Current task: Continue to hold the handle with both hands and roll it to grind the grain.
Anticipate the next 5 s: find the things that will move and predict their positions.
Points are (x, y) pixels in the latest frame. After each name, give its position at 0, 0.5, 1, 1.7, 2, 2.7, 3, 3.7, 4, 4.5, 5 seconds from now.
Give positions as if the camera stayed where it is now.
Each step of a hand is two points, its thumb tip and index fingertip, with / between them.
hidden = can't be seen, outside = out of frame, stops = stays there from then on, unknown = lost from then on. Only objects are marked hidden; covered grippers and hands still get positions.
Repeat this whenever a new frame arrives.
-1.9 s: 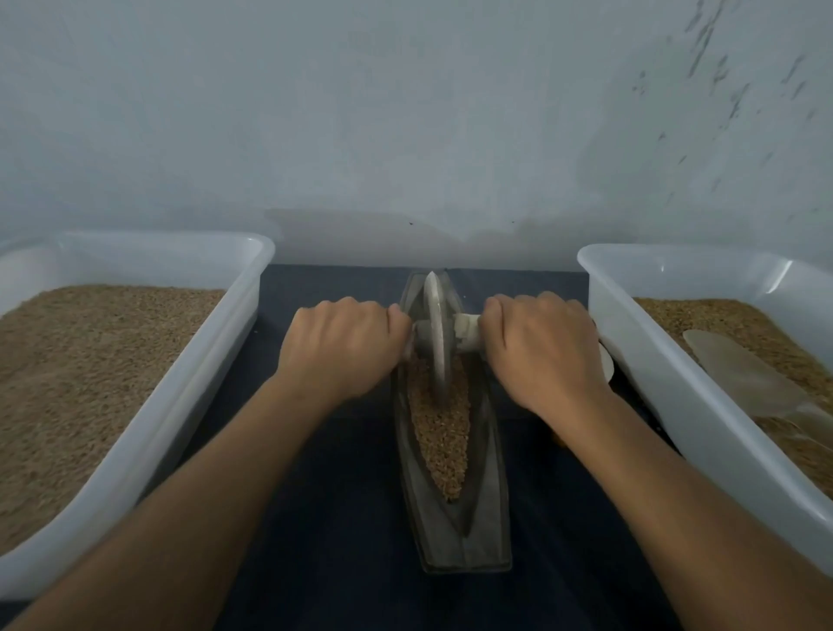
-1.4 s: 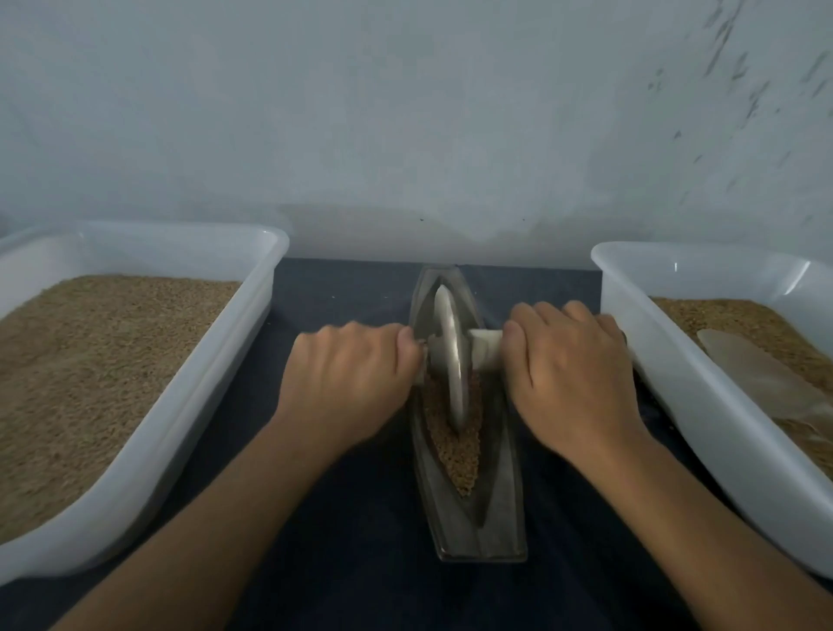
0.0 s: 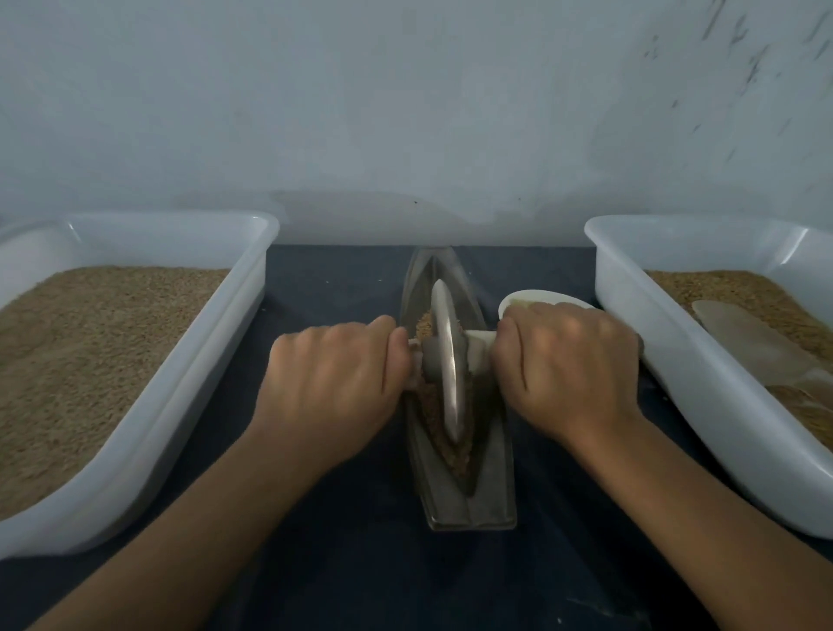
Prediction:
metal grinding wheel with handle: (449, 358) (448, 314) (453, 292) (442, 314) (449, 323) (464, 373) (450, 334) (441, 338) (440, 297) (444, 323) (457, 279)
left hand: (389, 331)/(368, 369) (392, 284)/(369, 323) (395, 271)/(380, 306) (385, 303)/(376, 317) (385, 299)/(375, 331) (408, 332)/(374, 354) (397, 291)/(367, 349) (393, 312)/(372, 348) (379, 287)/(376, 294) (392, 296)/(372, 332) (393, 260)/(379, 283)
right hand: (510, 311)/(528, 360) (496, 272)/(518, 317) (500, 263)/(517, 311) (492, 275)/(512, 322) (502, 285)/(515, 332) (524, 315)/(544, 382) (504, 288)/(521, 341) (500, 301)/(515, 340) (487, 255)/(507, 300) (495, 284)/(515, 331) (513, 230)/(545, 286)

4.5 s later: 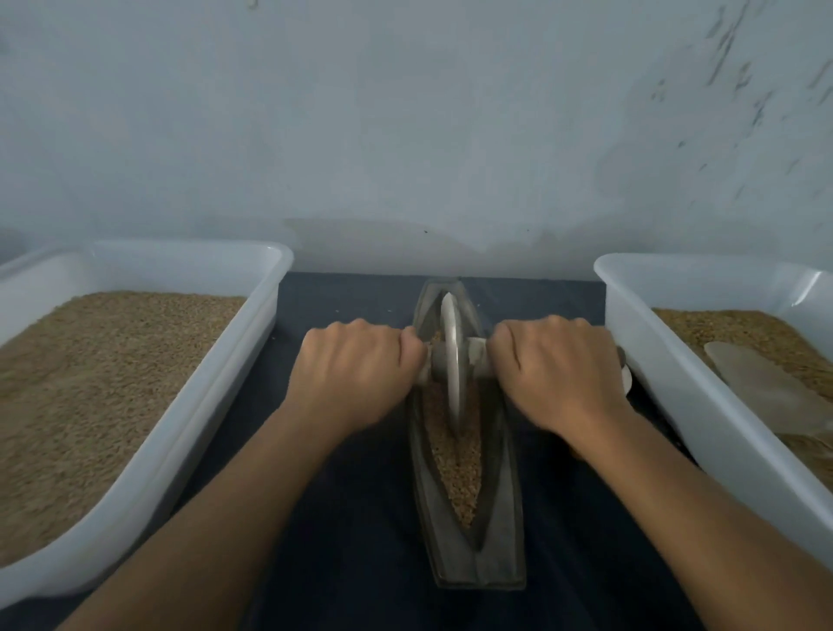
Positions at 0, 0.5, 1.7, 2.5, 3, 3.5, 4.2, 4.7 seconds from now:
metal grinding wheel with handle: (454, 360) (468, 318) (456, 338) (449, 334) (468, 385) (457, 323) (457, 340) (464, 393)
left hand: (402, 332)/(382, 367) (405, 299)/(391, 319) (415, 321)/(387, 327) (400, 310)/(384, 331) (386, 369)/(379, 395) (409, 284)/(385, 311) (410, 314)/(383, 333) (383, 416)/(377, 417)
right hand: (506, 323)/(526, 371) (524, 271)/(556, 328) (494, 301)/(512, 330) (489, 286)/(512, 327) (523, 345)/(528, 388) (495, 294)/(505, 319) (501, 304)/(516, 340) (512, 340)/(521, 392)

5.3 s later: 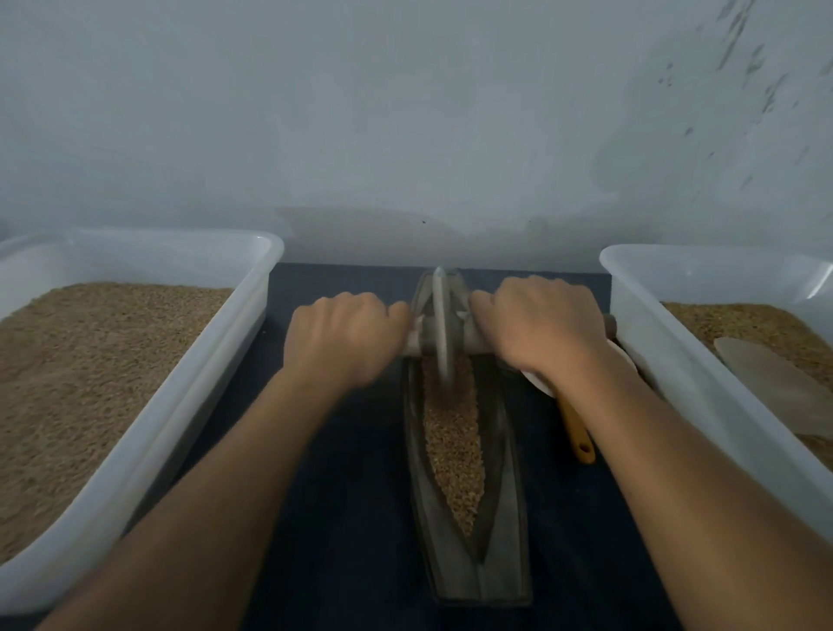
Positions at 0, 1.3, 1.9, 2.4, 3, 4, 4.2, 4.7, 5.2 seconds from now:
metal grinding wheel with handle: (442, 332) (460, 349) (470, 404) (448, 338) (453, 342) (455, 327) (460, 385) (453, 325) (449, 399)
left hand: (389, 321)/(371, 328) (404, 333)/(379, 343) (391, 374)/(376, 420) (385, 317)/(373, 328) (385, 317)/(375, 330) (397, 288)/(374, 319) (380, 362)/(372, 402) (397, 295)/(376, 314) (373, 375)/(363, 421)
right hand: (488, 289)/(509, 324) (507, 308)/(524, 354) (535, 360)/(538, 413) (497, 294)/(518, 342) (499, 297)/(522, 339) (501, 298)/(519, 324) (523, 340)/(530, 390) (498, 288)/(516, 321) (510, 347)/(521, 392)

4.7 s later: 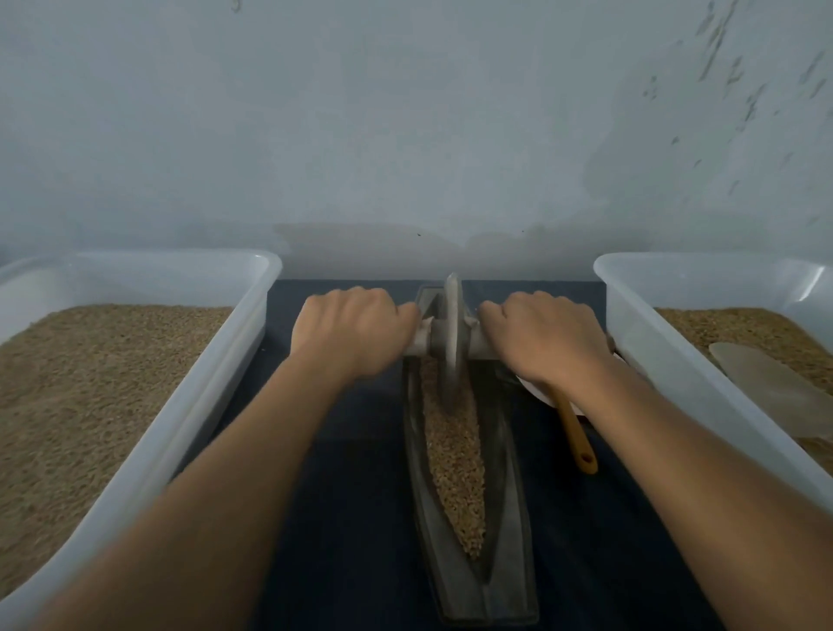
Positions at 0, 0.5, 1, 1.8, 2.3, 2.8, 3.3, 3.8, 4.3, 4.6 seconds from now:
metal grinding wheel with handle: (452, 338) (450, 413) (454, 342) (455, 339) (452, 384) (454, 373) (447, 339) (460, 428) (458, 361) (471, 420)
left hand: (396, 310)/(375, 329) (375, 391)/(365, 438) (393, 306)/(375, 327) (408, 309)/(380, 329) (381, 392)/(371, 400) (388, 359)/(375, 372) (395, 328)/(380, 329) (382, 398)/(368, 449) (398, 335)/(381, 357) (396, 387)/(374, 435)
right hand: (495, 300)/(514, 333) (509, 359)/(521, 404) (493, 304)/(514, 332) (498, 310)/(510, 329) (498, 334)/(516, 382) (505, 326)/(520, 369) (480, 292)/(502, 329) (523, 377)/(531, 418) (509, 322)/(522, 369) (534, 381)/(538, 426)

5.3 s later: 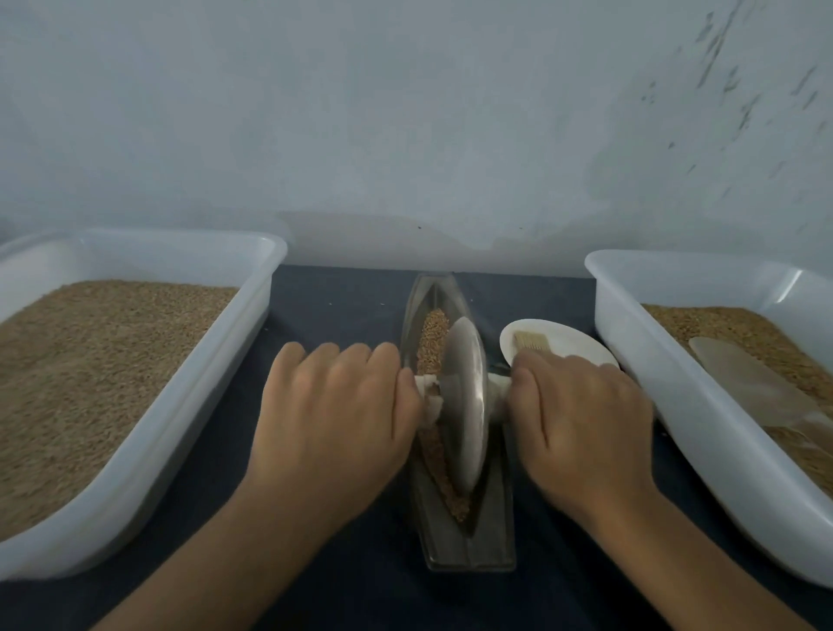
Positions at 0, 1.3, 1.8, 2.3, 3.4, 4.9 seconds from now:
metal grinding wheel with handle: (466, 399) (447, 320) (441, 370) (443, 346) (443, 386) (448, 362)
left hand: (393, 366)/(373, 410) (400, 285)/(377, 306) (381, 346)/(362, 379) (384, 321)/(368, 338) (376, 369)/(365, 407) (380, 332)/(371, 368)
right hand: (524, 362)/(529, 410) (491, 293)/(504, 320) (492, 329)/(505, 367) (490, 303)/(504, 344) (491, 349)/(500, 378) (495, 317)/(506, 362)

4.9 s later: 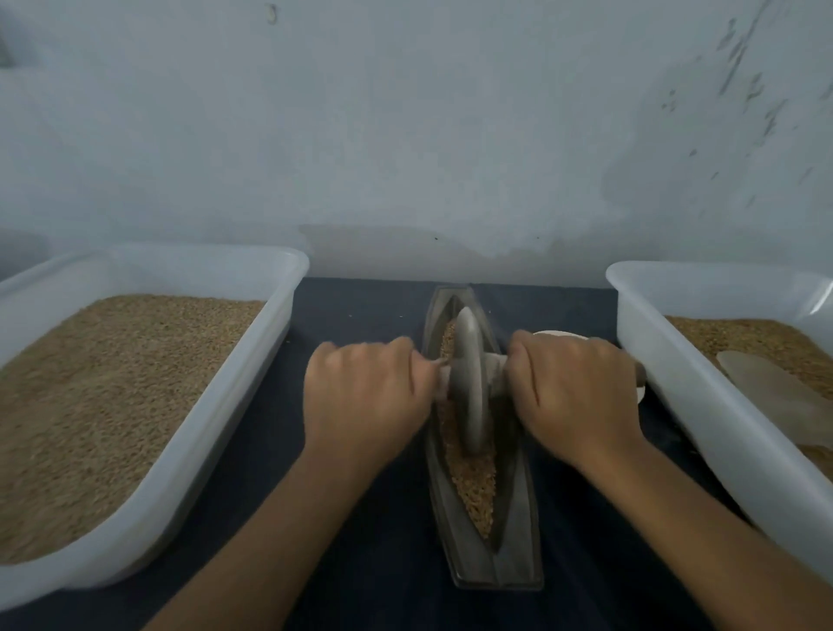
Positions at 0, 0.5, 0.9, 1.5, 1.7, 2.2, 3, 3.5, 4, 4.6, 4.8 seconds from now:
metal grinding wheel with handle: (470, 377) (467, 333) (465, 387) (448, 329) (474, 373) (464, 329) (471, 350) (475, 405) (465, 332) (469, 357) (464, 332)
left hand: (402, 347)/(393, 383) (421, 311)/(399, 318) (399, 383)/(389, 405) (401, 323)/(390, 327) (399, 364)/(392, 375) (416, 301)/(394, 327) (417, 333)/(398, 340) (407, 377)/(389, 419) (411, 301)/(391, 320) (412, 330)/(395, 346) (409, 312)/(397, 322)
right hand: (517, 333)/(528, 377) (505, 310)/(519, 321) (521, 347)/(526, 390) (481, 278)/(510, 319) (523, 334)/(535, 387) (503, 308)/(515, 323) (508, 324)/(527, 340) (530, 362)/(535, 404) (504, 298)/(518, 332) (511, 318)/(528, 364) (502, 298)/(515, 325)

